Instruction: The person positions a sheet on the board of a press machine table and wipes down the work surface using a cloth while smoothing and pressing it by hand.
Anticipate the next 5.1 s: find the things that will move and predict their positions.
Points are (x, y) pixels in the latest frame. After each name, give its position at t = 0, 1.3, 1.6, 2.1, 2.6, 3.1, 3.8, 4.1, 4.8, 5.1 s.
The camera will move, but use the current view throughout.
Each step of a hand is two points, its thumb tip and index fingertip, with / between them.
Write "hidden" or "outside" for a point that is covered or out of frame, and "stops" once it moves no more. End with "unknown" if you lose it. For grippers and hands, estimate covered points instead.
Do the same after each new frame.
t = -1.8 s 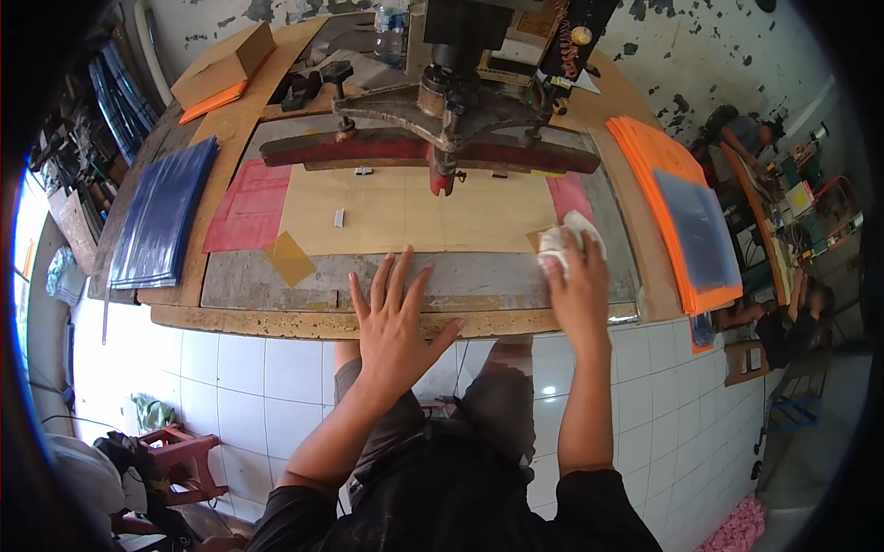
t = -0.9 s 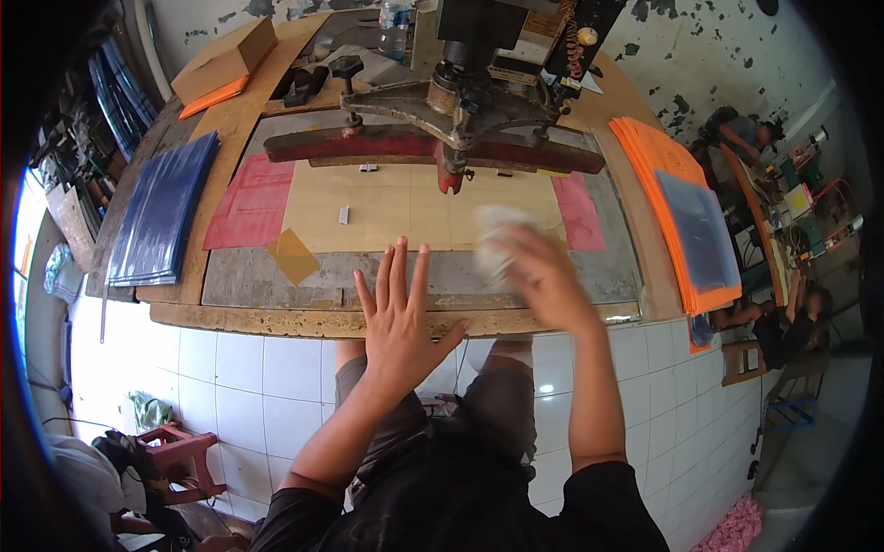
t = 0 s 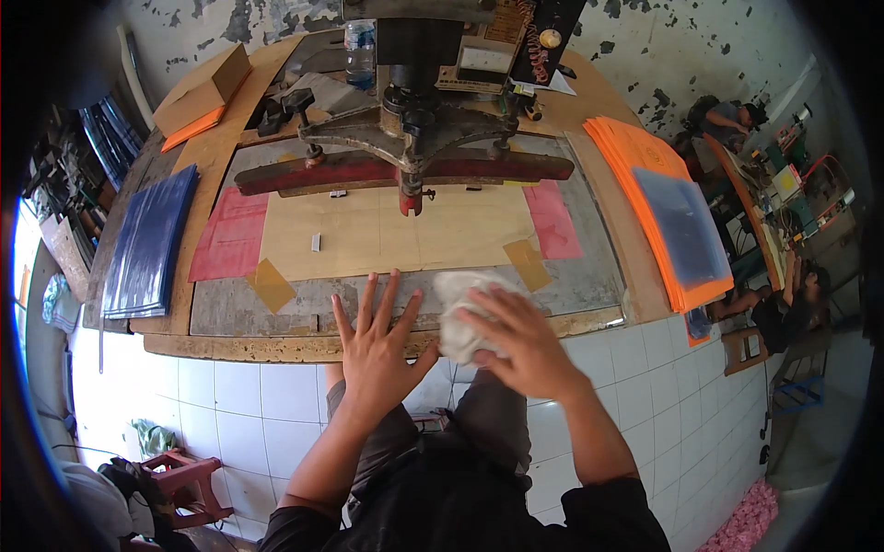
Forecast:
white cloth: (472, 312) (468, 278) (579, 280) (531, 313) (566, 292) (562, 262) (549, 291) (563, 282) (544, 317) (462, 333)
left hand: (437, 342)/(417, 294) (424, 316)/(424, 273) (416, 317)/(422, 271) (419, 314)/(422, 270) (419, 308)/(410, 254) (428, 317)/(432, 275) (432, 320)/(430, 273) (435, 321)/(429, 273) unknown
right hand: (482, 345)/(469, 302) (460, 320)/(457, 274) (565, 306)/(578, 272) (514, 350)/(527, 307) (533, 325)/(541, 293) (535, 291)/(553, 256) (529, 322)/(543, 282) (554, 301)/(567, 271) (532, 353)/(539, 313) (459, 370)/(457, 331)

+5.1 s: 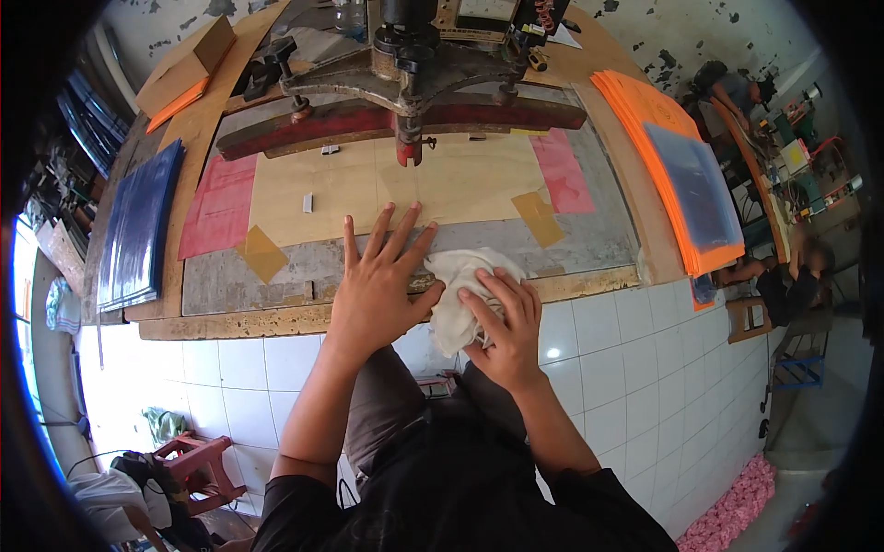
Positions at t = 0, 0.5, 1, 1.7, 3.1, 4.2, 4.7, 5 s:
white cloth: (470, 294) (591, 235) (537, 224) (561, 166) (642, 196) stops
clear plastic sheet: (467, 229) (468, 230) (471, 228) (478, 235) (474, 213) (449, 242) (439, 249) (432, 249)
right hand: (467, 334)/(464, 292) (578, 260)/(592, 224) (532, 259)/(534, 218) (540, 192)/(544, 164) (651, 235)/(622, 229) (633, 238)/(609, 230) (620, 239)/(607, 222) (527, 250)/(536, 220)

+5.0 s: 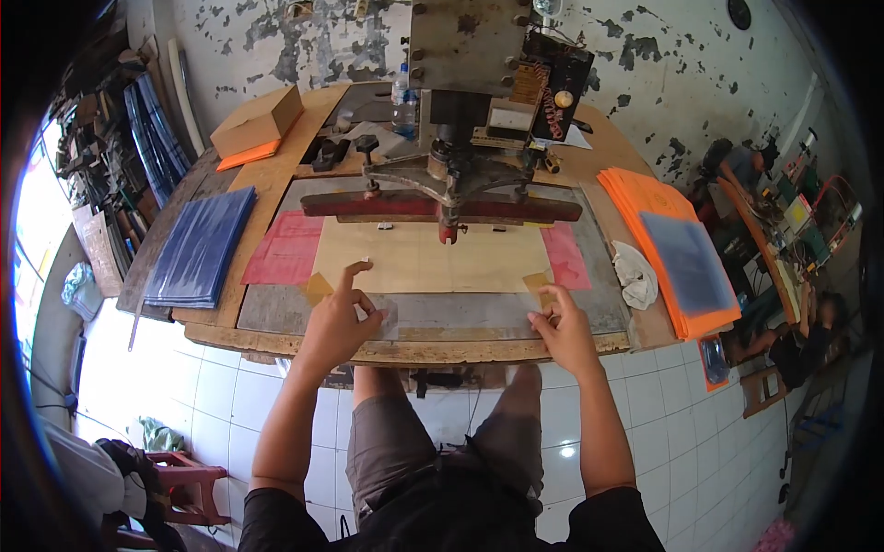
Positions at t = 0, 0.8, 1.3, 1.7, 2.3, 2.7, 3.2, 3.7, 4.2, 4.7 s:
clear plastic sheet: (459, 306) (447, 276) (444, 274) (445, 274) (444, 275) (446, 277) stops
left hand: (380, 314)/(366, 264) (386, 290)/(383, 266) (386, 288)/(381, 260) (383, 286)/(379, 260) (383, 286)/(378, 260) (380, 288)/(376, 261) (374, 293)/(376, 262) stops
right hand: (532, 314)/(540, 292) (519, 287)/(520, 269) (512, 291)/(515, 262) stops

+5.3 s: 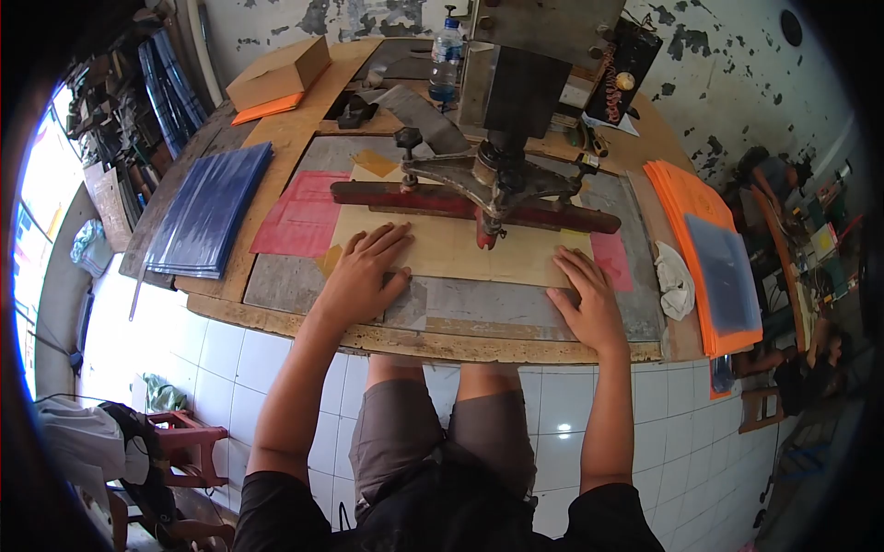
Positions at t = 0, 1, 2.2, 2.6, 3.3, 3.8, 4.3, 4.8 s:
left hand: (401, 273)/(407, 236) (328, 296)/(345, 269) (331, 294)/(349, 275) (334, 294)/(350, 276) (344, 292)/(351, 275) (393, 239)/(389, 210) (398, 215)/(399, 200) (409, 233)/(412, 213)
right hand: (550, 290)/(560, 257) (580, 302)/(582, 286) (583, 301)/(583, 289) (583, 301)/(583, 290) (571, 302)/(578, 283) (550, 237)/(562, 213) (555, 232)/(559, 222) (556, 248)/(556, 236)

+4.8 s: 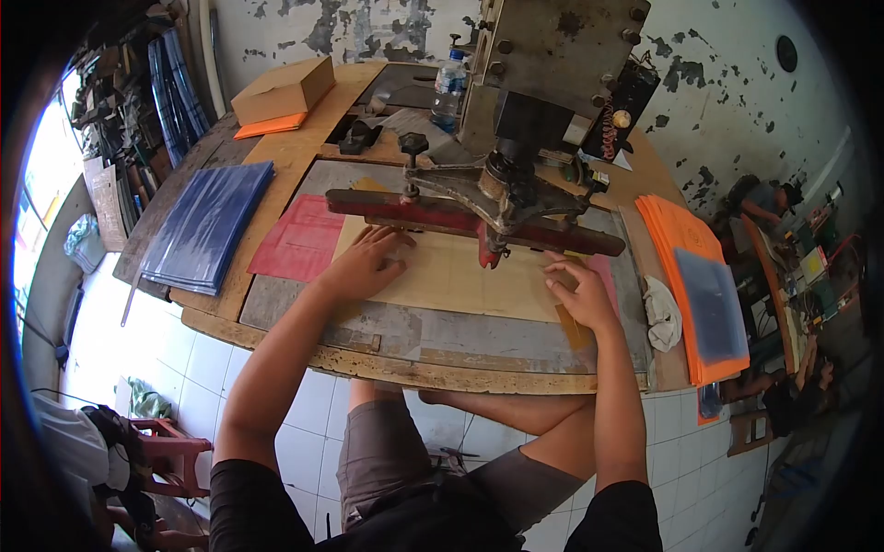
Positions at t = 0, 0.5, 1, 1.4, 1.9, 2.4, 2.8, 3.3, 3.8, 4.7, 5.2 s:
left hand: (406, 265)/(410, 245) (439, 298)/(445, 259) (437, 293)/(444, 260) (446, 300)/(456, 264) (436, 291)/(437, 264) (420, 271)/(414, 255) (432, 303)/(434, 290) (435, 304)/(435, 286) (435, 303)/(435, 285) (432, 294)/(432, 271) (432, 293)/(431, 271)
right hand: (548, 283)/(548, 271) (519, 304)/(514, 273) (525, 293)/(523, 274) (502, 309)/(498, 272) (534, 286)/(536, 275) (559, 278)/(560, 276) (539, 293)/(539, 291) (540, 290)/(538, 286) (540, 292)/(542, 289) (539, 291)/(539, 283) (539, 291)/(538, 281)

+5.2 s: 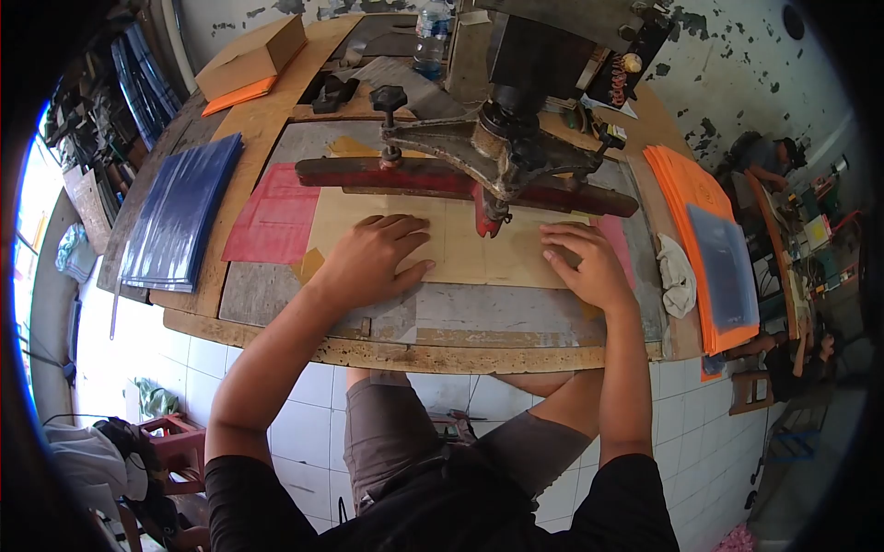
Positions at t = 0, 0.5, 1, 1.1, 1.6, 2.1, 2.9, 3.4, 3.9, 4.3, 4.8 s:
left hand: (426, 264)/(423, 238) (424, 265)/(423, 239) (426, 265)/(424, 239) (426, 265)/(424, 240) (350, 389)/(351, 390) (385, 355)/(373, 332) (364, 349)/(366, 338) (365, 347)/(365, 335) (364, 348)/(359, 333) (363, 352)/(360, 336) (370, 356)/(364, 342)
right hand: (547, 254)/(545, 242) (550, 253)/(550, 244) (550, 255)/(549, 247) (550, 255)/(550, 248) (583, 307)/(586, 294) (542, 342)/(548, 326) (547, 343)/(553, 326) stops

